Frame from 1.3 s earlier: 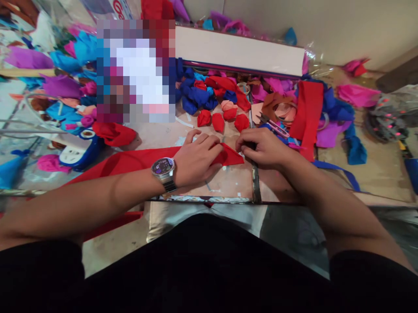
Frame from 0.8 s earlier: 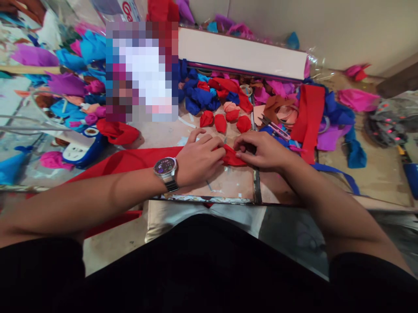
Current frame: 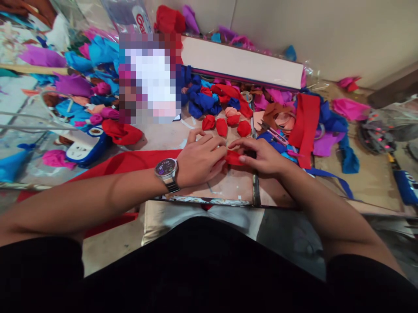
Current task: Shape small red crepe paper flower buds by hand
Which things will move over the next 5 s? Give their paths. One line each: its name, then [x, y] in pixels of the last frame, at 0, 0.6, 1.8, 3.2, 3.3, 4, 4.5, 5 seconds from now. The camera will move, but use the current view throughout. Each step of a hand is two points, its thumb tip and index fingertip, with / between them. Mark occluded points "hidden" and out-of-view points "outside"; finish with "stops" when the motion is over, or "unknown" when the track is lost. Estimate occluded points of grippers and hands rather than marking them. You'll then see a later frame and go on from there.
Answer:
long red crepe paper strip: [144, 160] [144, 160] [181, 146] [170, 137] [187, 141] [158, 141] [150, 144] [155, 142]
left hand: [222, 157]/[223, 158] [224, 161]/[227, 155] [175, 160]/[180, 138] [148, 104]/[149, 102] [184, 127]/[189, 123] [231, 162]/[228, 155] [221, 140]/[215, 138] [217, 144]/[213, 144]
right hand: [236, 161]/[229, 150] [237, 152]/[234, 143] [256, 123]/[257, 120] [251, 137]/[249, 129] [244, 147]/[239, 137] [234, 160]/[231, 150] [230, 141]/[225, 131] [224, 154]/[223, 141]

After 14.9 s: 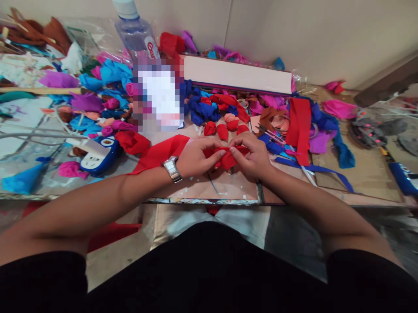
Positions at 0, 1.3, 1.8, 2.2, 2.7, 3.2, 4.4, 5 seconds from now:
left hand: [225, 152]/[226, 152] [229, 150]/[223, 155] [227, 151]/[224, 154] [226, 151]/[223, 153] [227, 151]/[226, 153] [228, 152]/[226, 152] [210, 151]/[213, 144] [225, 149]/[222, 151]
right hand: [230, 149]/[231, 151] [228, 155]/[225, 152] [229, 151]/[227, 149] [228, 151]/[228, 151] [228, 151]/[229, 152] [227, 152]/[228, 152] [237, 136]/[239, 140] [228, 151]/[228, 150]

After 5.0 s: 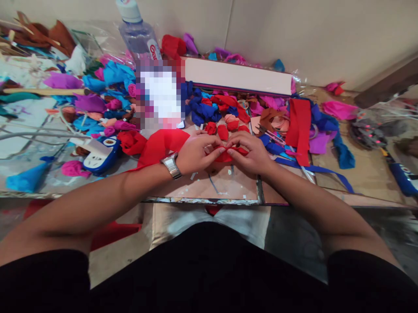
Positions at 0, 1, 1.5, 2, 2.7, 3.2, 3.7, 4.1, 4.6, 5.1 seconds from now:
long red crepe paper strip: [167, 142] [166, 142] [167, 142] [167, 142] [166, 142] [166, 142] [173, 138] [176, 137] [175, 137] [181, 138]
left hand: [225, 149]/[222, 151] [217, 146]/[218, 146] [220, 151]/[222, 152] [224, 151]/[224, 151] [224, 148]/[221, 151] [224, 150]/[223, 152] [224, 149]/[224, 133] [226, 154]/[228, 151] [223, 150]/[225, 152] [228, 164]/[224, 164]
right hand: [228, 151]/[228, 150] [231, 147]/[231, 148] [228, 150]/[225, 148] [227, 150]/[225, 149] [225, 151]/[225, 152] [226, 150]/[225, 150] [232, 139]/[233, 139] [230, 139]/[235, 139] [230, 141]/[235, 141] [236, 135]/[239, 135]

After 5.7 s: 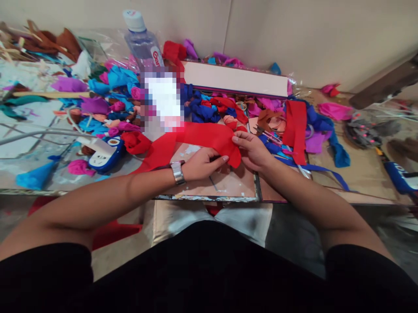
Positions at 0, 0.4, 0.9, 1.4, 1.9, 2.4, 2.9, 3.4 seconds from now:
long red crepe paper strip: [184, 135] [184, 135] [172, 140] stops
left hand: [234, 158]/[221, 171] [230, 154]/[220, 167] [227, 152]/[224, 141] [219, 143]/[215, 143] [222, 144]/[218, 144] [224, 147]/[220, 147] [224, 149]/[221, 150] [227, 155]/[222, 152]
right hand: [232, 139]/[234, 139] [230, 142]/[230, 137] [223, 156]/[220, 155] [227, 150]/[224, 140] [227, 147]/[225, 143] [227, 146]/[225, 142] [226, 146]/[226, 147] [227, 147]/[226, 148]

